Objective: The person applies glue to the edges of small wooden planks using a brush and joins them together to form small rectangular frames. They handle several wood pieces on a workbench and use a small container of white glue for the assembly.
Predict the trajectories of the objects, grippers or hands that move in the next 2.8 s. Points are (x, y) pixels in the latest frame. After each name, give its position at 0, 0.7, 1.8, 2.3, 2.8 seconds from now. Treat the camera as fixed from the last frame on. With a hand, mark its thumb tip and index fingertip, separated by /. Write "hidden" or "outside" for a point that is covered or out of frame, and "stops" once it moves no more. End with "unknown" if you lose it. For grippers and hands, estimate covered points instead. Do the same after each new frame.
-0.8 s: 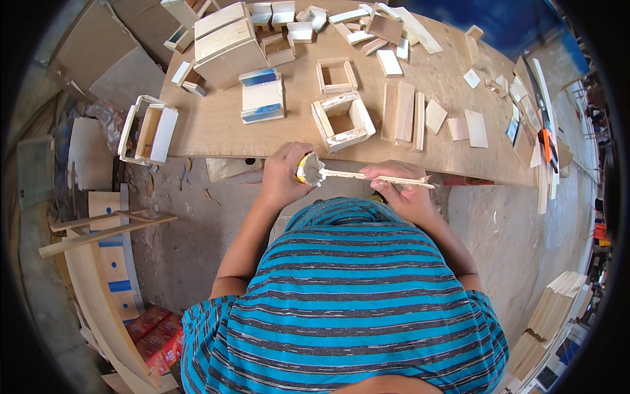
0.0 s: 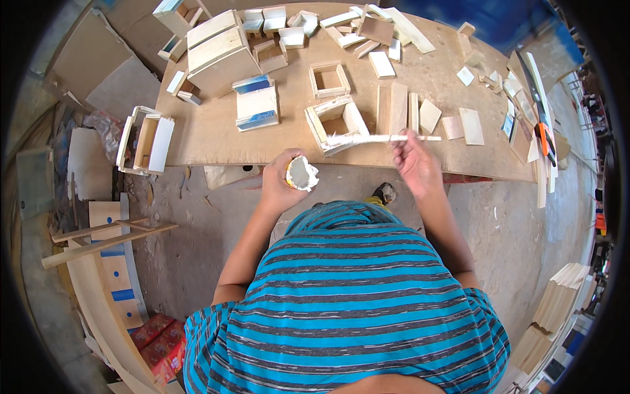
thin wooden glue applicator stick: (384, 138) (400, 132) (388, 131) (384, 140) (365, 166)
left hand: (313, 179)/(303, 159) (320, 173)/(311, 147) stops
right hand: (411, 134)/(402, 134) (413, 141)/(409, 134) (394, 147)/(391, 138) (388, 158)/(383, 149) (374, 181)/(366, 172)

